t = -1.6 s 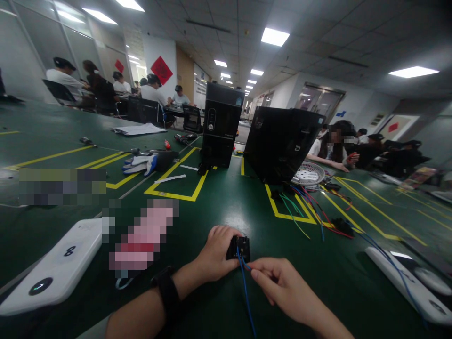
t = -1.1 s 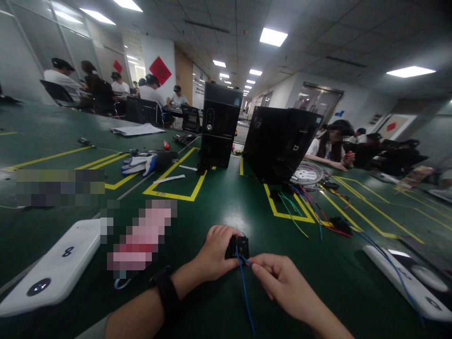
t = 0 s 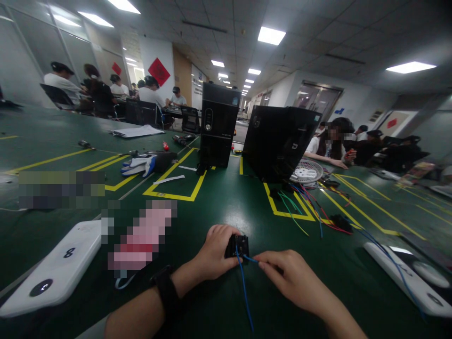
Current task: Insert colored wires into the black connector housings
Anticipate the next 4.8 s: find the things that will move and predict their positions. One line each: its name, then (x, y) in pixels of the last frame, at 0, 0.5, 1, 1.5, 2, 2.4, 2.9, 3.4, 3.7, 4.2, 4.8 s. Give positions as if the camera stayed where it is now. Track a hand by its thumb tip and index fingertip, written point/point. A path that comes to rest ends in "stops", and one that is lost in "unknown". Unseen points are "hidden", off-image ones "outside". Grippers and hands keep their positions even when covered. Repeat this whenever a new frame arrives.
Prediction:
blue wire: (252, 260) (242, 266) (252, 259) (243, 265) (252, 260) (243, 265) (251, 260) (247, 263) (248, 261) (252, 255) (245, 262)
right hand: (261, 263)/(250, 265) (249, 275)/(243, 287) (263, 261)/(252, 264) (251, 273)/(246, 285) (262, 262)/(250, 264) (253, 273)/(250, 285) (260, 263)/(248, 266) (258, 269)/(250, 277) (257, 265)/(245, 265) (263, 257)/(254, 257) (252, 264)/(246, 267)

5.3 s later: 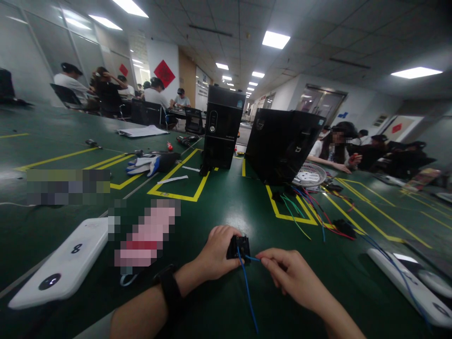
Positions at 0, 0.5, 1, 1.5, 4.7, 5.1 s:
blue wire: (254, 260) (252, 263) (341, 227) (399, 229) hidden hidden
right hand: (262, 259)/(255, 263) (260, 265)/(253, 268) (336, 235)/(338, 223) (394, 225)/(389, 226) (348, 214)/(349, 212) (256, 250)/(253, 238)

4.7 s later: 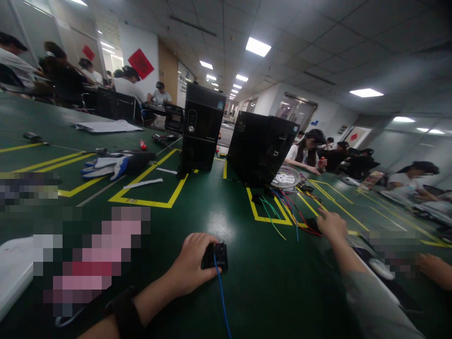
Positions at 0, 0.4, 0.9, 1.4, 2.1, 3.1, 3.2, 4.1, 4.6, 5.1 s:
blue wire: (222, 297) (222, 297) (222, 297) (222, 297) (222, 297) (216, 267) (223, 263) (226, 256) (217, 263) (219, 255)
black connector with red and yellow wires: (314, 225) (314, 225) (314, 225) (314, 225) (283, 214) (287, 220) stops
right hand: (316, 213)/(318, 211) (232, 258)/(229, 245) (305, 221)/(309, 216) (323, 232)/(320, 230) (278, 223)/(277, 219) (224, 269)/(215, 264) (228, 265)/(219, 261) (234, 259)/(225, 256) (228, 268)/(218, 265) (229, 262)/(221, 257)

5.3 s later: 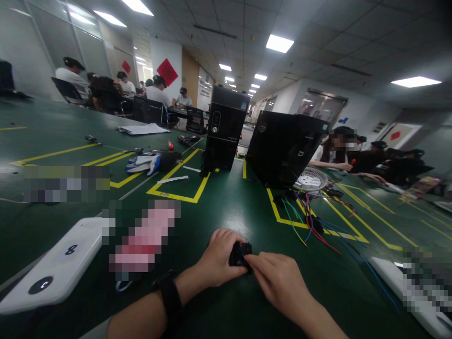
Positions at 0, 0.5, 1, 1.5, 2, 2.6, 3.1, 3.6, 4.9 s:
blue wire: (244, 258) (247, 252) (243, 258) (250, 254) (250, 254) (246, 257) (252, 252) (246, 260) (243, 262)
right hand: (255, 266)/(245, 260) (257, 260)/(247, 255) (254, 266)/(244, 260) (258, 259)/(249, 255) (258, 261)/(248, 256) (253, 263)/(243, 258) (261, 256)/(251, 251) (253, 266)/(243, 262) (252, 267)/(240, 261)

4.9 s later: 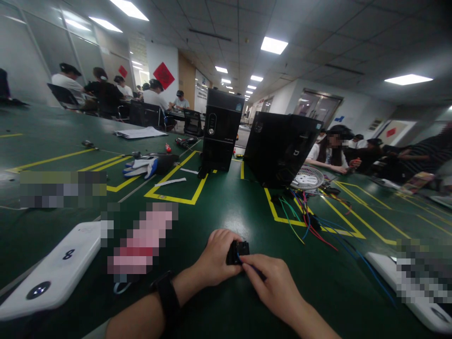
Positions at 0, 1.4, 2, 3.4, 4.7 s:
blue wire: (240, 261) (249, 256) (241, 263) (245, 259) (246, 256)
right hand: (249, 266)/(238, 260) (258, 262)/(248, 260) (249, 268)/(239, 262) (255, 266)/(244, 263) (256, 264)/(246, 259)

